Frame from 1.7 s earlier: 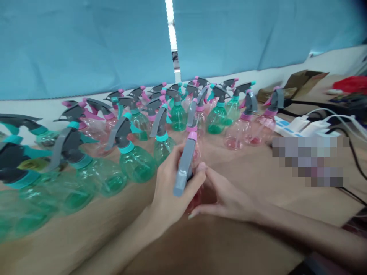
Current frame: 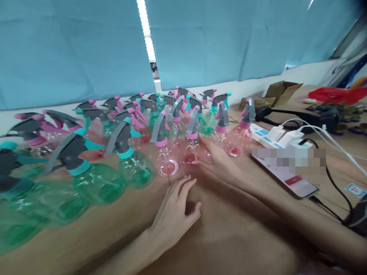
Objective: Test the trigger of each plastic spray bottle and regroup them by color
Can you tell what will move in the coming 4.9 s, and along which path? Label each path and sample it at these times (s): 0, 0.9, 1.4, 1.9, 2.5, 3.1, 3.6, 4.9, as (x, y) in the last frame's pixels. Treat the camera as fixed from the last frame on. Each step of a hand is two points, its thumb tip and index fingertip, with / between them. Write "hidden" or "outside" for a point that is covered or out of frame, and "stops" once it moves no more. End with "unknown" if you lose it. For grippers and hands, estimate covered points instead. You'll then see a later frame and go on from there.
pink spray bottle with grey trigger head: (218, 133) (218, 133) (224, 140) (226, 167) (208, 191) (168, 216) (161, 221) hidden
left hand: (194, 203)/(196, 182) (203, 188)/(209, 181) (202, 188)/(208, 181) (202, 190)/(201, 178) (218, 211)/(201, 172) (175, 202)/(176, 179) (170, 196)/(171, 174) unknown
right hand: (195, 160)/(197, 134) (216, 143)/(224, 123) (220, 150)/(226, 134) (222, 187)/(229, 163) (206, 220)/(209, 184) (203, 186)/(207, 168) (191, 166)/(199, 145) (175, 223)/(164, 203)

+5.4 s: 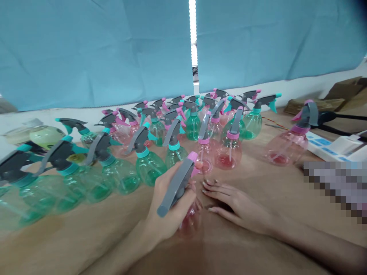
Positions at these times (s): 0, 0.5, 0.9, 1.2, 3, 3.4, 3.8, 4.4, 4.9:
pink spray bottle with grey trigger head: (185, 201) (185, 198) (186, 198) (185, 198) hidden (185, 191) (183, 186) (185, 190) (185, 190)
left hand: (192, 186)/(195, 185) (193, 186)/(200, 177) (194, 186)/(200, 173) (193, 187)/(198, 182) unknown

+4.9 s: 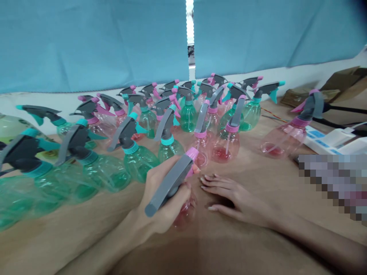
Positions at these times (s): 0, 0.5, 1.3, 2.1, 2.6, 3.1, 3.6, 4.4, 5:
pink spray bottle with grey trigger head: (180, 193) (181, 188) (182, 190) (178, 198) (177, 201) (179, 199) (179, 195) stops
left hand: (184, 184)/(185, 188) (186, 178)/(189, 176) (186, 178)/(189, 179) (185, 182)/(189, 181) (187, 181)/(185, 187) (185, 180)/(188, 184) (185, 181)/(191, 181) (186, 179)/(187, 185) (185, 178)/(184, 187)
right hand: (212, 211)/(201, 187) (213, 211)/(201, 187) (213, 211)/(200, 187) (209, 203)/(199, 189) (211, 198)/(200, 189) (211, 199)/(200, 188) (212, 201)/(201, 188) (214, 200)/(201, 188) (213, 208)/(203, 184)

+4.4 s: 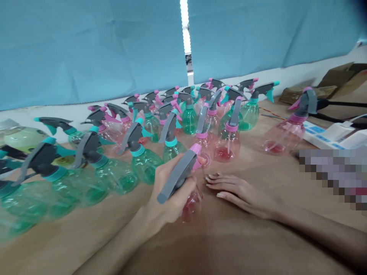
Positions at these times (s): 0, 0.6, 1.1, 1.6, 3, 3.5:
pink spray bottle with grey trigger head: (186, 189) (187, 189) (213, 188) (280, 161) (254, 125) (255, 126)
left hand: (191, 176)/(192, 181) (190, 174)/(190, 182) (226, 169)/(226, 161) (308, 164)/(283, 128) (246, 178)/(246, 176) (244, 178)/(247, 176)
right hand: (219, 198)/(206, 187) (218, 205)/(207, 183) (225, 232)/(212, 184) unknown

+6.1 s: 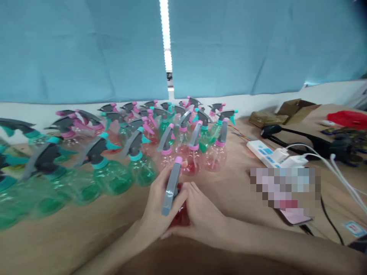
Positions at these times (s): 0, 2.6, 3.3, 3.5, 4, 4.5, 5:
pink spray bottle with grey trigger head: (178, 199) hidden (146, 216) (147, 216) (147, 215) stops

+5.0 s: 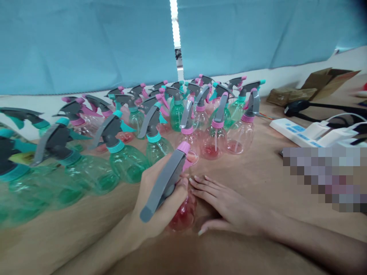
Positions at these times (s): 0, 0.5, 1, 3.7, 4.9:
right hand: (203, 239)/(190, 189) (203, 238)/(190, 189) (202, 239)/(190, 190) (200, 220)/(193, 182) (201, 223)/(193, 182)

